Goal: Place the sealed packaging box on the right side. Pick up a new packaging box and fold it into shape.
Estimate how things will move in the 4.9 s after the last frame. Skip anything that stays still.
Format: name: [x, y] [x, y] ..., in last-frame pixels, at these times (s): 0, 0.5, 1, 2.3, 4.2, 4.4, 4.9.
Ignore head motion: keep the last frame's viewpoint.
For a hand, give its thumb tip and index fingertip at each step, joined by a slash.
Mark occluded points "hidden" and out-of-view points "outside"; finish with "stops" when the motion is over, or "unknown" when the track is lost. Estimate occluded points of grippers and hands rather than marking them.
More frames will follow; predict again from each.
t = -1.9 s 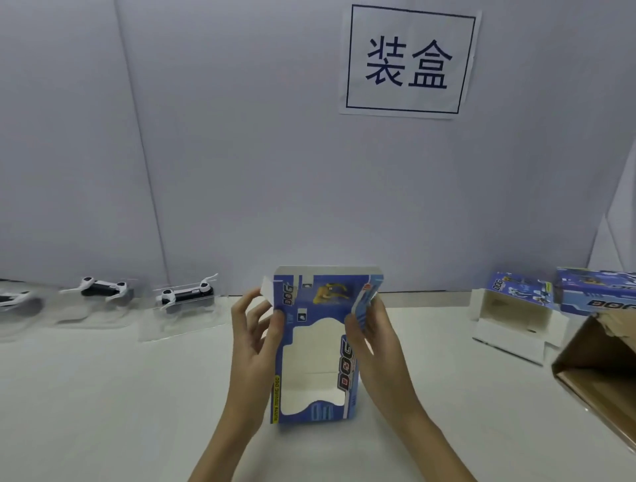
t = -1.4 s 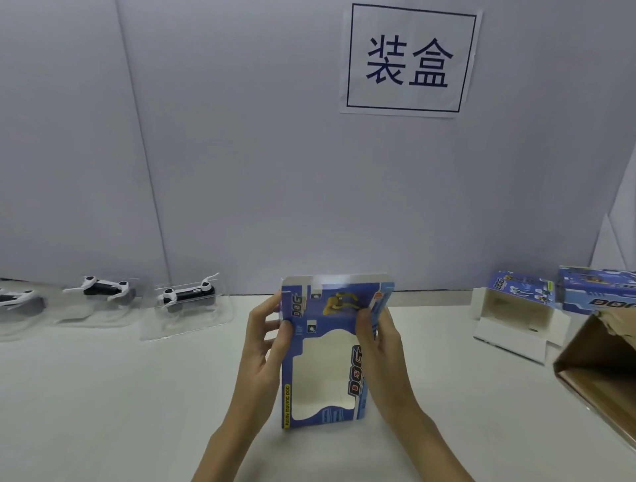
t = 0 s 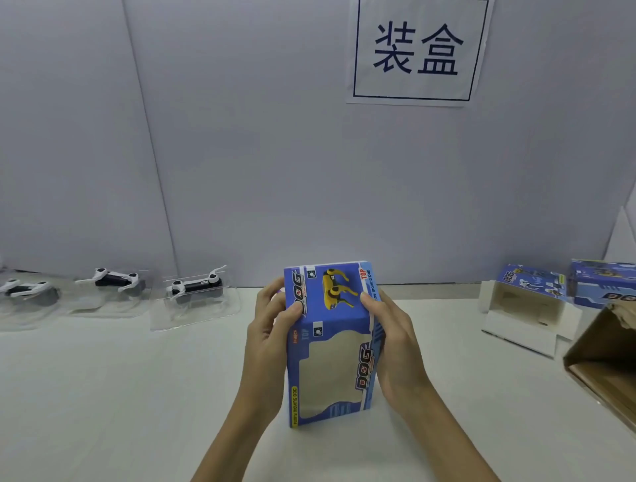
blue DOG packaging box: [331, 345] [330, 355] [330, 350] [310, 294] [267, 329] [241, 325] [207, 320]
robot dog toy in clear tray: hidden hidden hidden hidden [267, 250] [361, 284] [338, 343]
left hand: [304, 300]/[309, 288] [312, 314]/[310, 292] [327, 330]/[277, 274] [289, 307]/[262, 281] [310, 357]/[300, 329] [279, 355]/[288, 323] [246, 314]/[241, 301]
right hand: [359, 295]/[344, 291] [362, 292]/[344, 286] [366, 294]/[357, 278] [360, 304]/[358, 304] [274, 293]/[286, 266] [360, 321]/[374, 302] [348, 350]/[355, 321]

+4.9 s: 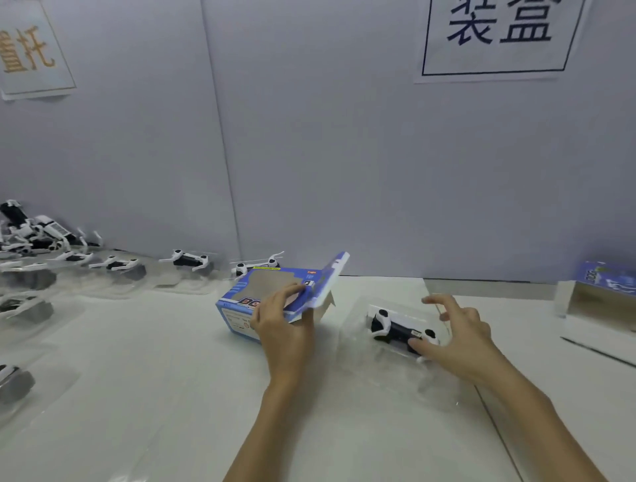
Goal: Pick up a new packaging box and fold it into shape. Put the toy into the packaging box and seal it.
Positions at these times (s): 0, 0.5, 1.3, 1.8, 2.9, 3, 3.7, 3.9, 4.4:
blue DOG packaging box: [273, 301] [296, 309] [313, 316] [317, 316] [305, 319] [305, 320] [315, 318] [352, 324] [359, 322]
robot dog toy in clear tray: [399, 335] [387, 364] [382, 351] [386, 347] [383, 351] [383, 352] [377, 354] [391, 344] [355, 310]
left hand: [309, 298]/[304, 286] [327, 320]/[331, 305] [359, 365]/[361, 307] [406, 372]/[370, 305] [345, 302]/[336, 344] [346, 302]/[337, 343] [342, 299]/[351, 342] [392, 318]/[394, 362] [394, 362]/[403, 323]
right hand: [410, 343]/[417, 313] [397, 365]/[393, 330] [397, 323]/[406, 308] [424, 322]/[407, 315] [427, 327]/[410, 324] [428, 327]/[411, 324] [396, 332]/[365, 326] [424, 319]/[427, 309] [417, 334]/[411, 337]

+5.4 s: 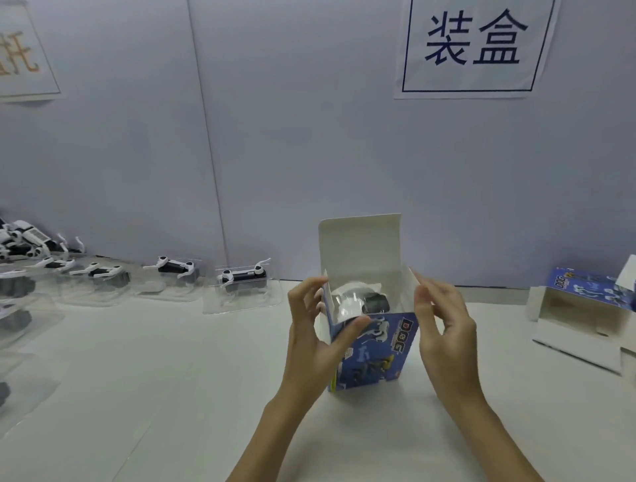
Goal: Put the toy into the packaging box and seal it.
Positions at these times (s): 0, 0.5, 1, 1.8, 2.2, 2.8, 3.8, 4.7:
blue DOG packaging box: [368, 333] [374, 356] [378, 355] [340, 324] [334, 326] [328, 328] [323, 328] [321, 330]
left hand: [364, 314]/[322, 278] [357, 305]/[360, 297] [364, 307]/[328, 285] [393, 348]/[339, 273] [387, 364]/[347, 276] [389, 354]/[372, 304] [382, 352]/[367, 299] [380, 346]/[373, 307]
right hand: [421, 291]/[412, 272] [417, 295]/[397, 293] [433, 294]/[406, 283] [392, 308]/[396, 302] [391, 309]/[385, 277] [386, 316]/[382, 279] [377, 320]/[369, 280] [350, 338]/[374, 283]

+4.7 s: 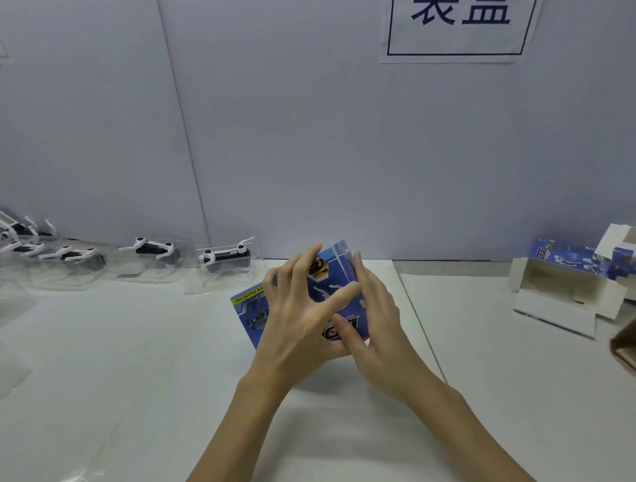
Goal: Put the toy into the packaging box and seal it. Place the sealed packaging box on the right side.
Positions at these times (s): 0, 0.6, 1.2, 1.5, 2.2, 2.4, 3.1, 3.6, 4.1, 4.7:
blue DOG packaging box: [303, 305] [310, 297] [310, 295] [339, 298] [333, 298] [335, 302] hidden hidden hidden hidden
robot dog toy in clear tray: hidden hidden hidden [336, 308] [339, 292] [341, 295] hidden hidden hidden hidden
blue DOG packaging box: [563, 283] [563, 283] [563, 283] [563, 283] [563, 283] [563, 283] [563, 283] [561, 278] [399, 261] [339, 262]
left hand: [363, 319]/[355, 280] [367, 319]/[357, 261] [299, 274]/[261, 267] [289, 260]/[287, 261] [311, 288]/[309, 284] [298, 280]/[293, 276] [293, 289]/[311, 308] [300, 291]/[318, 312] [324, 318]/[317, 278] [329, 288]/[299, 236]
right hand: [332, 312]/[357, 256] [342, 304]/[357, 257] [340, 317]/[363, 264] [373, 282]/[394, 274] [387, 271]/[390, 289] [382, 286]/[390, 316] [432, 291]/[420, 285] [490, 289]/[501, 277] [401, 291]/[397, 281] [433, 255]/[445, 227]

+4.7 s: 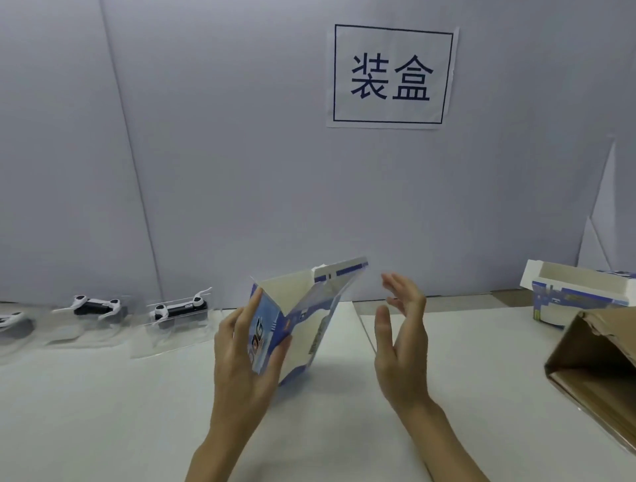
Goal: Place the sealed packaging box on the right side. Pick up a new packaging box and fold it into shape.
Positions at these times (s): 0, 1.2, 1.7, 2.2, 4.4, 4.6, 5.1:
blue DOG packaging box: [293, 323] [319, 360] [323, 371] [308, 341] [212, 351] [198, 354] [184, 349]
robot dog toy in clear tray: hidden hidden hidden hidden [260, 277] [332, 318] [324, 332]
left hand: [288, 342]/[256, 292] [302, 341]/[293, 320] [292, 331]/[291, 308] [283, 333]/[272, 308] [289, 377]/[267, 351] [257, 376]/[251, 350] [225, 328]/[218, 319]
right hand: [383, 304]/[391, 276] [349, 299]/[338, 306] [348, 308]/[336, 299] [332, 314]/[335, 294] [262, 316]/[275, 295] [327, 349]/[339, 334] [339, 342]/[352, 344]

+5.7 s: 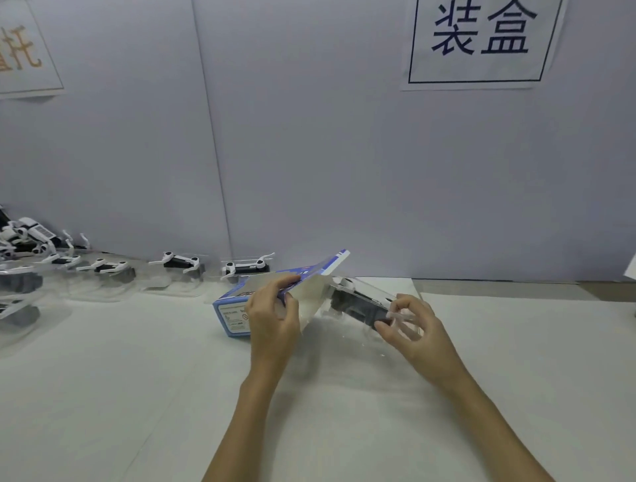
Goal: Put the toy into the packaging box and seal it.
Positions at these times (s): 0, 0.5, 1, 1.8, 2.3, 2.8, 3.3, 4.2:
blue DOG packaging box: [273, 301] [278, 312] [304, 323] [329, 317] [367, 326] [380, 342] [382, 341] [377, 299]
robot dog toy in clear tray: [362, 306] [353, 315] [367, 334] [362, 306] [358, 284] [379, 293] [379, 294] hidden
left hand: [287, 298]/[298, 279] [312, 305]/[326, 286] [350, 309]/[368, 296] [361, 304]/[366, 285] [349, 288]/[321, 264] [363, 293]/[366, 293] [359, 286]/[353, 277] [366, 303]/[334, 266]
right hand: [376, 325]/[388, 317] [361, 336]/[372, 302] [371, 326]/[409, 291] [368, 311]/[376, 308] [409, 279]/[399, 264] [417, 282]/[400, 288] [419, 282]/[403, 260] [411, 286]/[426, 282]

